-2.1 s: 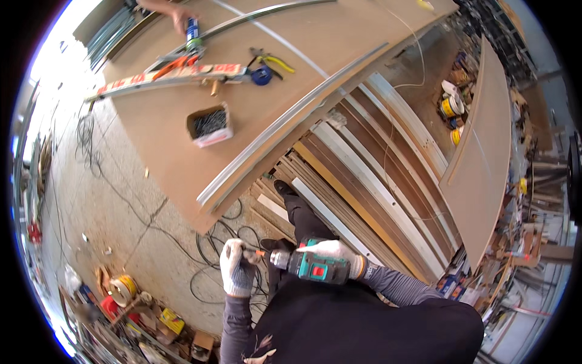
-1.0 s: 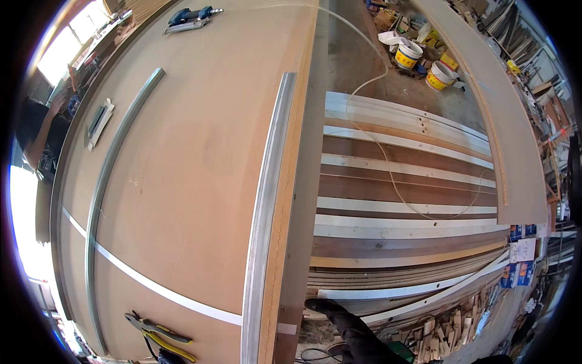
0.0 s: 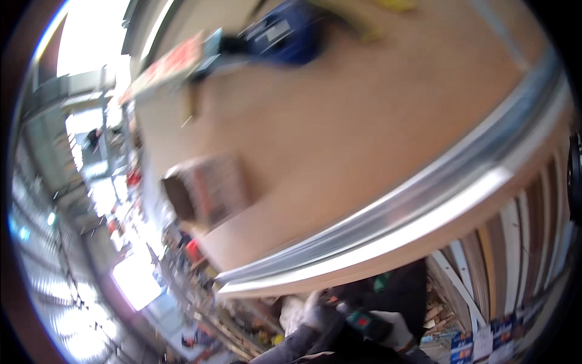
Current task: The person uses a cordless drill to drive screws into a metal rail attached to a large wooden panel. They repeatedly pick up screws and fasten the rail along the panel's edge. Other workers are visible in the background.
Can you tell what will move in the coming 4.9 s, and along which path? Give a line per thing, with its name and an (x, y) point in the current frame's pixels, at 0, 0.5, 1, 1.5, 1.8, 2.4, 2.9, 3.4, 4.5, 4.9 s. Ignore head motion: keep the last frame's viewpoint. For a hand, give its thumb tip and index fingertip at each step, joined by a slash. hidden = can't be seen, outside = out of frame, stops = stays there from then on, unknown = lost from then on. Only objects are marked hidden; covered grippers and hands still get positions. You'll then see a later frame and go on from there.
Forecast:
teal cordless drill: (366, 323) (366, 342) (356, 345) (424, 344) (441, 334) (412, 344) (425, 335) (412, 331) (404, 335) (380, 329)
long silver metal rail: (414, 198) (414, 198) (414, 198) (436, 69) (441, 68) (430, 72) (425, 73) (427, 71) (422, 65) (423, 73)
small dark screw: hidden (332, 305) (322, 313) (456, 292) (469, 273) (413, 293) (423, 276) (399, 269) (387, 284) hidden
left hand: (331, 296)/(330, 293) (324, 299)/(331, 299) (299, 307)/(335, 309) (360, 161)/(348, 151) (370, 149)/(363, 137) (349, 161)/(351, 146) (348, 166)/(345, 147) (350, 164)/(342, 146) (350, 155)/(339, 137) (384, 200)/(342, 172)
right hand: (363, 329)/(363, 317) (365, 347)/(359, 328) (360, 342)/(355, 333) (427, 346)/(425, 332) (422, 335)/(440, 323) (411, 343)/(412, 335) (415, 334)/(424, 325) (411, 328)/(410, 318) (400, 336)/(402, 326) (383, 329)/(373, 317)

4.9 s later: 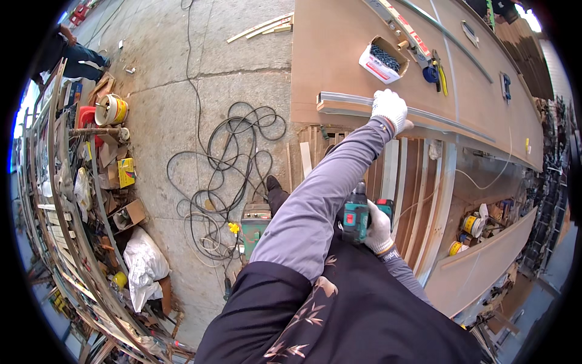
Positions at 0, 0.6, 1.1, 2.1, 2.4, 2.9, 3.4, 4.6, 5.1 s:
teal cordless drill: (358, 217) (340, 193) (346, 193) (344, 191) (345, 189) (346, 188) (346, 188) (392, 192) (403, 195)
left hand: (409, 124)/(395, 108) (380, 121)/(368, 104) (387, 121)/(375, 104) (384, 124)/(374, 110) (386, 124)/(376, 110) (384, 123)/(375, 111) (388, 124)/(377, 109) (372, 63)/(367, 60) (382, 94)/(382, 94)
right hand: (355, 223)/(365, 198) (346, 199)/(346, 171) (347, 200)/(348, 171) (344, 198)/(347, 182) (346, 197)/(349, 176) (350, 195)/(351, 172) (349, 193)/(349, 160) (388, 196)/(403, 178) (402, 196)/(411, 176)

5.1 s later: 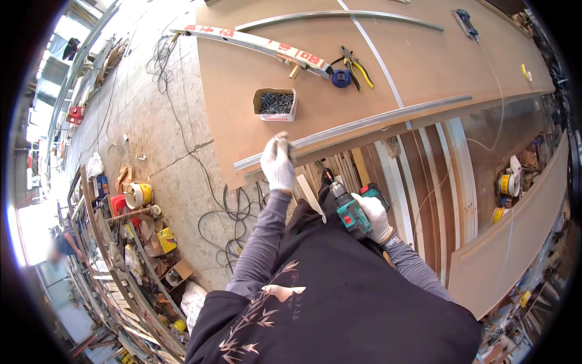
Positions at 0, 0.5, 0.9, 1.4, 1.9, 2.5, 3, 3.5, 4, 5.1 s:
teal cordless drill: (352, 214) (338, 230) (337, 221) (333, 209) (333, 211) (333, 208) (334, 207) stops
small dark screw: (280, 137) (308, 179) (317, 162) (314, 152) (315, 154) (315, 162) (316, 161) (313, 156) (314, 154) hidden
left hand: (283, 138)/(288, 135) (302, 173)/(310, 177) (317, 162)/(324, 166) (314, 153)/(319, 156) (314, 155)/(320, 157) (300, 156)/(295, 145) stops
right hand: (354, 214)/(353, 193) (341, 231)/(339, 213) (342, 220)/(341, 203) (344, 205)/(339, 190) (344, 207)/(340, 192) (343, 208)/(341, 192) (345, 208)/(345, 200) (345, 205)/(345, 196) (345, 206)/(342, 190) (345, 204)/(339, 187)

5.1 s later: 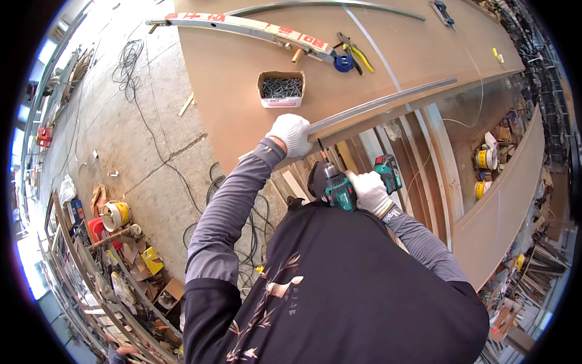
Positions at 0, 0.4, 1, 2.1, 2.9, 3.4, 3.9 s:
teal cordless drill: (342, 189) (342, 190) (337, 189) (381, 189) (417, 177) (419, 200) (384, 177)
long silver metal rail: (352, 112) (352, 112) (365, 107) stops
small dark screw: hidden hidden hidden hidden (363, 150) (377, 168) (356, 122)
left hand: (308, 142)/(298, 133) (309, 143)/(298, 134) (286, 89)/(281, 84) (273, 85)/(270, 87) (353, 145)/(351, 145) (370, 155)/(367, 152) (357, 123)/(361, 125)
right hand: (356, 189)/(349, 172) (355, 188)/(348, 169) (350, 188)/(345, 172) (386, 191)/(389, 170) (416, 174)/(410, 156) (417, 194)/(413, 180) (396, 175)/(389, 160)

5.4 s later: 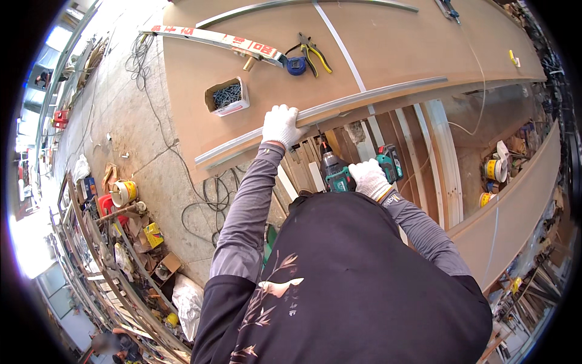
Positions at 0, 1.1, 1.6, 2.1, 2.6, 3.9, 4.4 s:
teal cordless drill: (342, 176) (343, 171) (342, 171) (342, 171) (341, 170) (343, 188) (375, 170)
long silver metal rail: (323, 107) (321, 111) (321, 110) (321, 110) (322, 110) (328, 119) (328, 119)
left hand: (305, 128)/(294, 113) (307, 129)/(298, 116) (307, 129)/(297, 117) (307, 129)/(297, 118) (307, 129)/(298, 117) (251, 120)/(253, 127) (289, 116)/(280, 104)
right hand: (352, 186)/(353, 172) (354, 178)/(352, 164) (352, 181)/(353, 165) (353, 178)/(353, 163) (353, 177)/(348, 150) (362, 193)/(346, 162) (380, 172)/(373, 145)

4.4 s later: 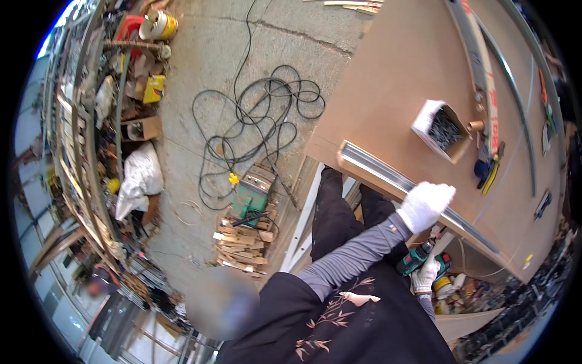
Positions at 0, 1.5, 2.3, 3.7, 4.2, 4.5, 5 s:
teal cordless drill: (416, 258) (400, 257) (415, 268) (416, 244) (413, 244) (411, 252) (407, 285)
small dark screw: hidden (428, 223) (444, 230) (440, 209) hidden hidden hidden
left hand: (445, 205)/(452, 190) (431, 225)/(428, 222) (447, 233)/(442, 231) (443, 208)/(437, 208) (445, 210)/(438, 207) (427, 209)/(425, 205) (436, 249)/(431, 253)
right hand: (416, 261)/(434, 245) (402, 265)/(418, 247) (415, 274)/(429, 259) (414, 252)/(428, 240) (412, 249)/(425, 240) (408, 259)/(422, 249) (406, 284)/(415, 279)

